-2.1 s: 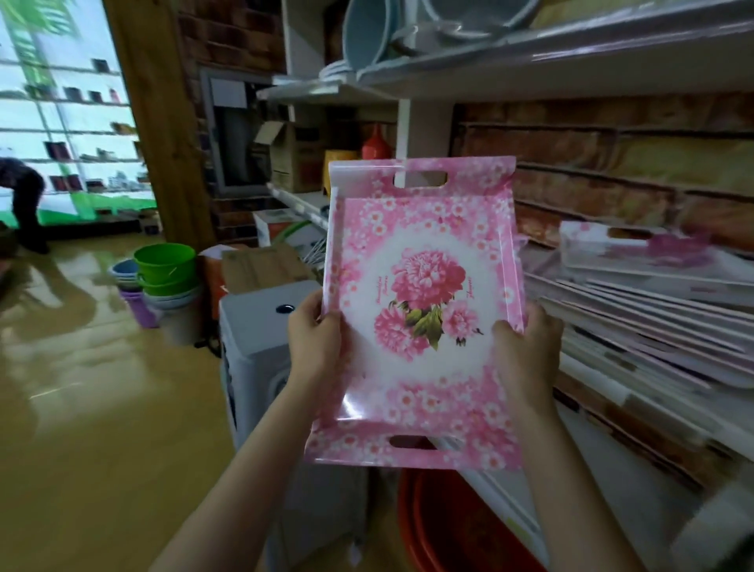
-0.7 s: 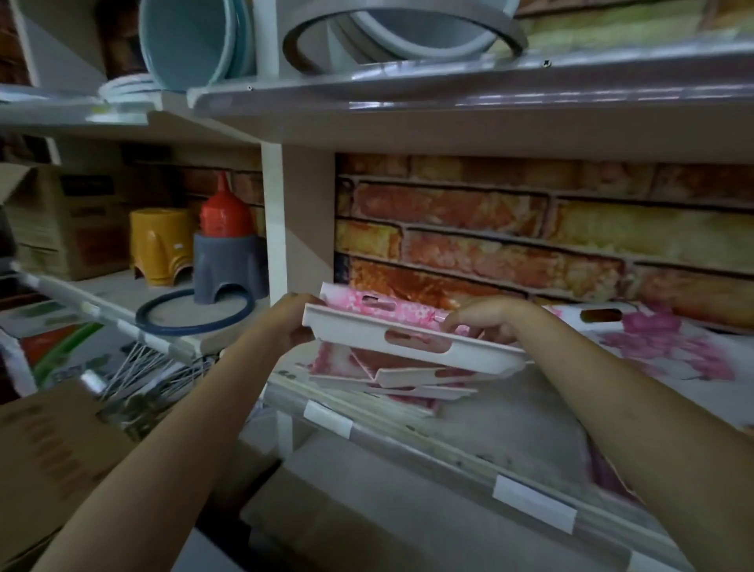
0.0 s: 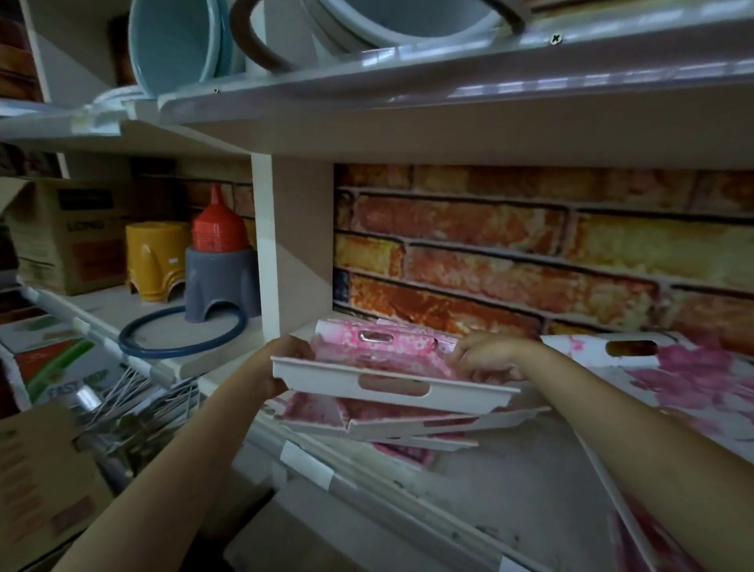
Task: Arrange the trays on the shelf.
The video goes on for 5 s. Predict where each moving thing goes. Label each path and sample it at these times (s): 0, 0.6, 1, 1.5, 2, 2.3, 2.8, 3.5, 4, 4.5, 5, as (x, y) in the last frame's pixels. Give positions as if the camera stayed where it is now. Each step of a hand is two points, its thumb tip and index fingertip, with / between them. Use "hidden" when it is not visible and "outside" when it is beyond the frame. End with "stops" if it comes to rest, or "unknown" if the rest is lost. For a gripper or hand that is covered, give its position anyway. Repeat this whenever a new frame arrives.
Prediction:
pink peony-patterned tray: (389, 368) (399, 375) (410, 378) (393, 373) (381, 378) (376, 380) (394, 377) stops
stack of pink floral trays: (395, 421) (395, 421) (395, 421) (383, 423) (378, 422) (375, 425) (373, 411) (370, 415) (375, 421) (370, 415) (370, 415)
stack of white trays with pink orchids: (701, 419) (701, 419) (701, 419) (701, 419) (701, 419) (701, 419) (701, 419) (701, 419) (701, 419) (701, 419) outside
left hand: (302, 364)/(310, 368) (326, 376)/(337, 371) (345, 384)/(354, 390) (327, 359)/(330, 369) (317, 363)/(311, 364) (316, 365)/(308, 367) (337, 364)/(339, 361) (341, 359)/(342, 349) (337, 362)/(339, 358) (412, 374)/(405, 364) (688, 444)/(689, 429)
right hand: (461, 376)/(450, 379) (481, 376)/(456, 365) (489, 367)/(473, 366) (479, 394)/(477, 391) (454, 400)/(449, 389) (451, 399)/(443, 397) (451, 411)/(446, 409) (444, 405)/(441, 418) (440, 415)/(438, 426) (454, 396)/(473, 407) (705, 445)/(723, 464)

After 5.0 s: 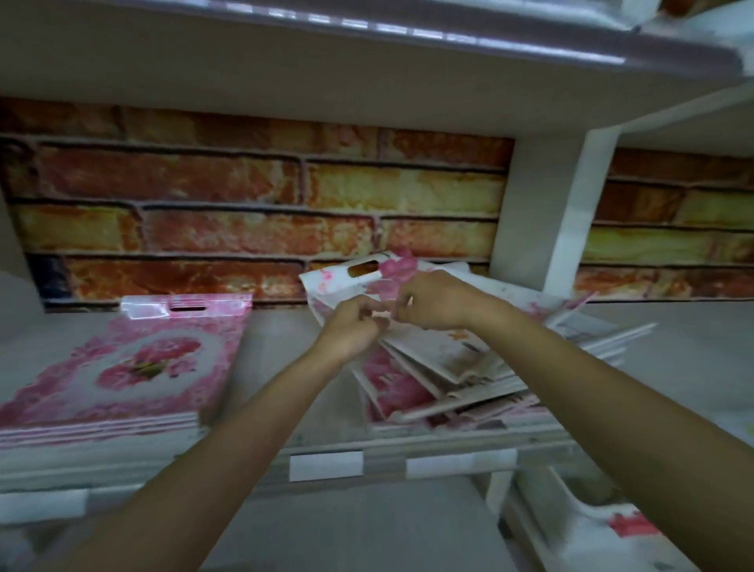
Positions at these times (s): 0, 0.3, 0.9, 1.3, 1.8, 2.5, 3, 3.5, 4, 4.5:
stack of white trays with pink orchids: (454, 351) (482, 337) (515, 336) (543, 338) (554, 341) (540, 338) (534, 345) (534, 336) (515, 334) (488, 336)
left hand: (385, 315)/(387, 306) (434, 324)/(391, 313) (425, 346)/(418, 328) (424, 351)/(437, 339) (436, 347)/(447, 338) (444, 352)/(433, 339) (432, 348)/(420, 356) (420, 353)/(418, 360) (410, 357)/(399, 355) (380, 351)/(389, 342)
right hand: (388, 310)/(401, 319) (500, 290)/(511, 306) (570, 310)/(585, 327) (598, 312)/(603, 329) (607, 313)/(625, 327) (609, 314)/(608, 326) (592, 323)/(595, 329) (560, 331)/(587, 330) (551, 326)/(558, 324) (527, 334)/(518, 326)

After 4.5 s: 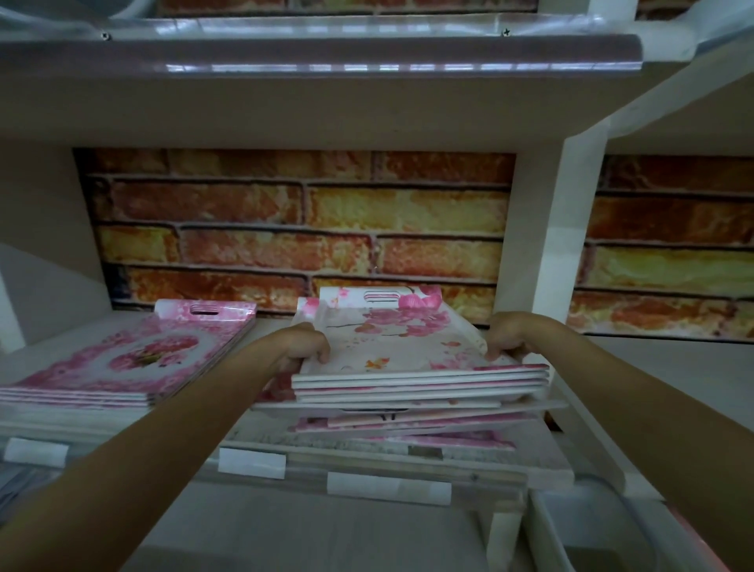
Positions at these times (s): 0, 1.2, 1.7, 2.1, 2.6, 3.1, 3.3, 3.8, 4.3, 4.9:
stack of white trays with pink orchids: (401, 351) (370, 353) (388, 353) (413, 354) (432, 354) (439, 358) (439, 357) (445, 359) (427, 358) (397, 358)
left hand: (319, 360)/(328, 352) (291, 342)/(293, 343) (310, 353)/(309, 345) (338, 358)/(334, 347) (356, 355)/(357, 346) (361, 355)/(361, 345) (369, 357)/(363, 349) (368, 364)/(369, 358) (362, 359)/(353, 362) (324, 360)/(338, 353)
right hand: (488, 359)/(486, 351) (457, 365)/(456, 351) (474, 365)/(471, 354) (509, 362)/(495, 363) (530, 362)/(524, 348) (530, 362)/(532, 358) (534, 363)/(531, 360) (543, 359)/(535, 356) (521, 369)/(518, 366) (489, 368)/(487, 358)

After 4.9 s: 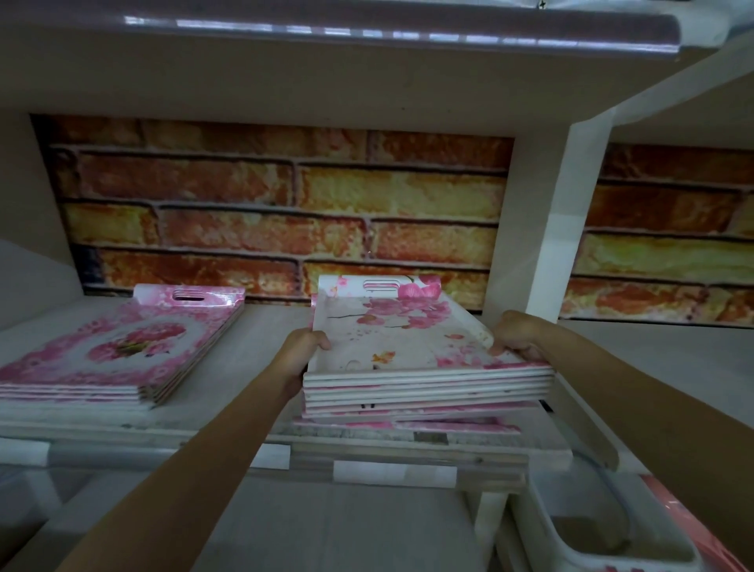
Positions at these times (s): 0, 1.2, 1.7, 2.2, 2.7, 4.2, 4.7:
pink peony-patterned tray: (135, 342) (135, 342) (135, 342) (135, 342) (135, 342) (66, 326) (57, 324)
stack of pink floral trays: (112, 382) (112, 382) (112, 382) (112, 382) (112, 382) outside outside
stack of white trays with pink orchids: (403, 346) (408, 356) (412, 360) (409, 351) (404, 328) stops
left hand: (327, 348)/(340, 341) (324, 350)/(338, 335) (331, 359)/(340, 337) (330, 360)/(337, 348) (232, 360)/(242, 347) (60, 370)/(76, 357) (55, 359)/(70, 360)
right hand: (490, 354)/(487, 344) (484, 368)/(482, 361) (480, 373)/(480, 362) (473, 373)/(472, 369) (276, 336)/(283, 345) (87, 348)/(106, 340) (76, 346)/(87, 330)

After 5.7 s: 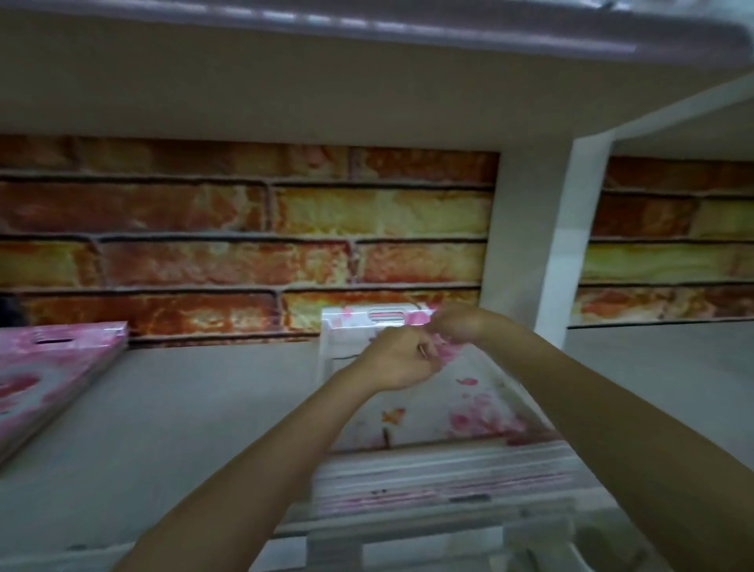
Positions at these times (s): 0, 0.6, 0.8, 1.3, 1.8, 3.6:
stack of white trays with pink orchids: (424, 407) (390, 393) (381, 396) (385, 395) (372, 398) (157, 404)
left hand: (439, 358)/(438, 363) (536, 393)/(535, 393) (534, 397)/(531, 390) (537, 396)/(530, 402) (523, 403)/(515, 408) (243, 412)/(245, 420)
right hand: (421, 330)/(432, 339) (493, 369)/(497, 379) (485, 378)/(488, 385) (475, 380)/(465, 369) (467, 377)/(461, 380) (239, 387)/(239, 383)

